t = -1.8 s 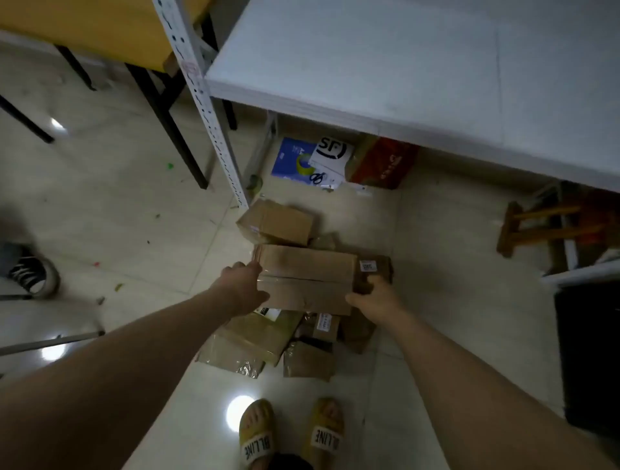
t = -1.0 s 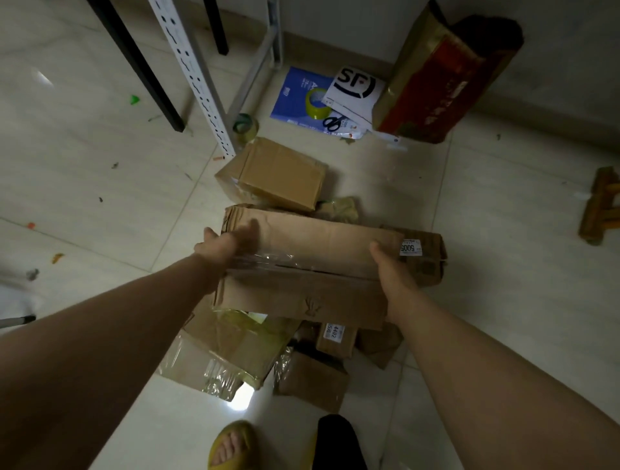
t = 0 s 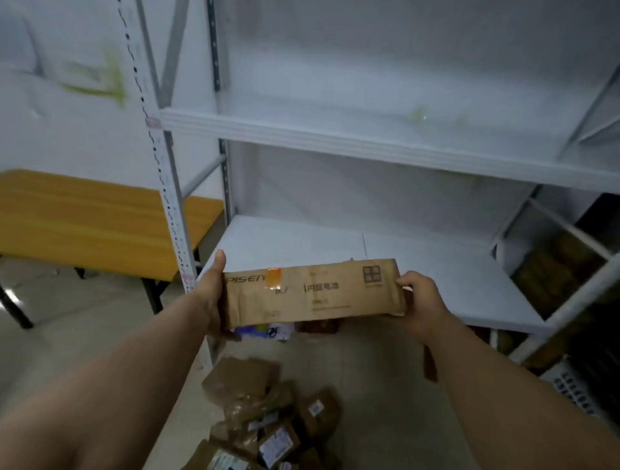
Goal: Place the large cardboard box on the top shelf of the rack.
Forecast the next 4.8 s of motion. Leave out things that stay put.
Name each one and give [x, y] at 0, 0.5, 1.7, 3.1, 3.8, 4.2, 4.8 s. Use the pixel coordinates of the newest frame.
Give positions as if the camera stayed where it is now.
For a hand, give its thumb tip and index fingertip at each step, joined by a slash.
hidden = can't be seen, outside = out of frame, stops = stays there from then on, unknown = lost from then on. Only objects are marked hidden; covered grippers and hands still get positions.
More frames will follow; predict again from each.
large cardboard box with orange tape: [313, 294] [404, 195] outside outside outside outside outside
left hand: [226, 247]/[251, 289] [291, 222]/[295, 195] outside outside outside outside outside
right hand: [397, 283]/[387, 284] [511, 231]/[479, 227] outside outside outside outside outside

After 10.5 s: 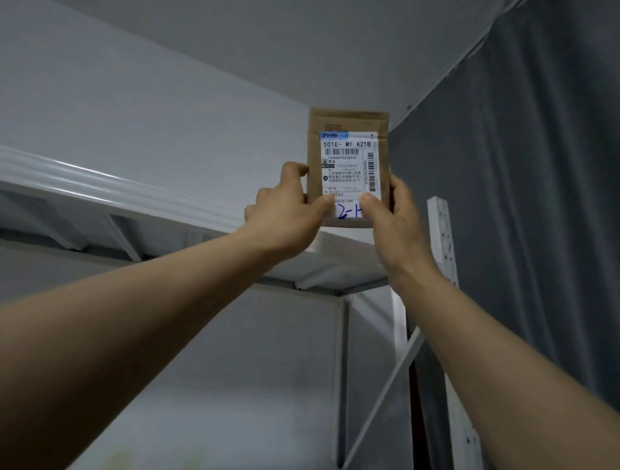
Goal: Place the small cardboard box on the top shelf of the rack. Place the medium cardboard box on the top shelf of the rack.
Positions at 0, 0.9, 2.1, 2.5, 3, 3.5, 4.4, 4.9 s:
small cardboard box marked 2-1-5: [349, 168] [395, 230] [377, 233] hidden hidden hidden hidden hidden
left hand: [333, 192]/[311, 168] [380, 239]/[376, 228] [353, 232]/[350, 221] [341, 240]/[344, 223] outside unknown
right hand: [364, 198]/[371, 173] [400, 240]/[398, 233] [373, 226]/[369, 243] [356, 231]/[353, 243] outside unknown

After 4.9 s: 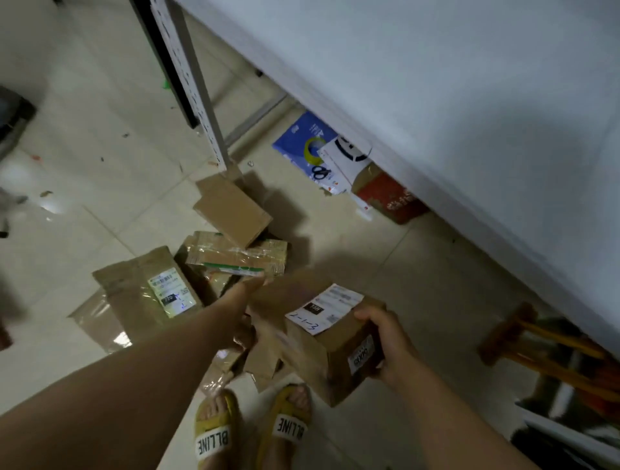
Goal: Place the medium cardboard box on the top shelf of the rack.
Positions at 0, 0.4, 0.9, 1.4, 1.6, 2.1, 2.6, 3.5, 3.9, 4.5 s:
left hand: [269, 274]/[262, 302] outside/[185, 79] unknown

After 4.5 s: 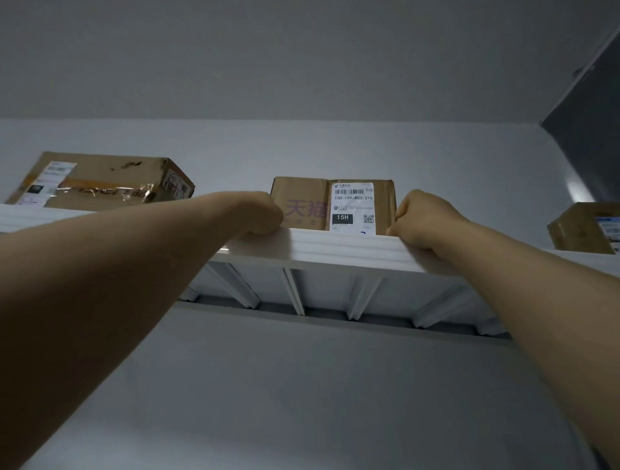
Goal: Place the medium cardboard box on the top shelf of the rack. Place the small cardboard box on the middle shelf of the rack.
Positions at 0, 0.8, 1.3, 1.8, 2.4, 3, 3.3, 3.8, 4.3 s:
medium cardboard box marked 2-1-3: [333, 206] [326, 214] [312, 212] [312, 212] hidden hidden hidden hidden hidden
left hand: [266, 217]/[268, 223] [271, 219]/[271, 229] [258, 203]/[264, 210] [98, 340]/[90, 358] unknown
right hand: [393, 232]/[398, 225] [361, 212]/[367, 242] [344, 187]/[365, 219] [132, 317]/[130, 342] unknown

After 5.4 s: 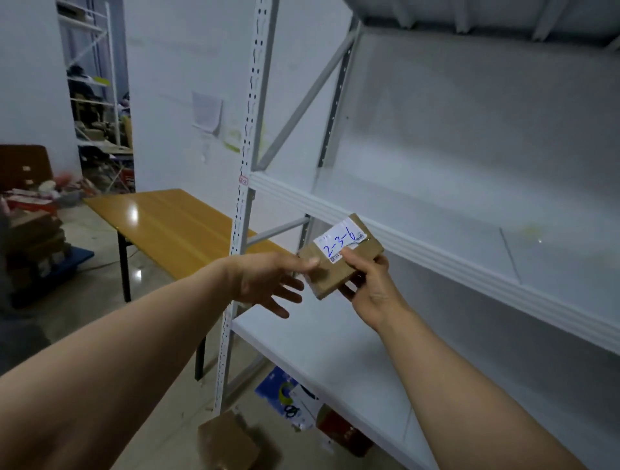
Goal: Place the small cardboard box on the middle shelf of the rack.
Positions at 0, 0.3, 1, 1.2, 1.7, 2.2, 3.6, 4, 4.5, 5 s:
small cardboard box marked 2-3-6: [339, 255] [337, 239] [404, 339] [432, 405] outside outside outside outside hidden hidden
left hand: [320, 267]/[314, 269] [316, 265]/[316, 226] [392, 349]/[388, 342] [426, 409]/[425, 389] outside/[514, 469] outside outside outside outside outside
right hand: [337, 256]/[351, 246] [360, 234]/[363, 237] [427, 348]/[427, 343] [458, 428]/[460, 418] outside outside outside outside outside outside

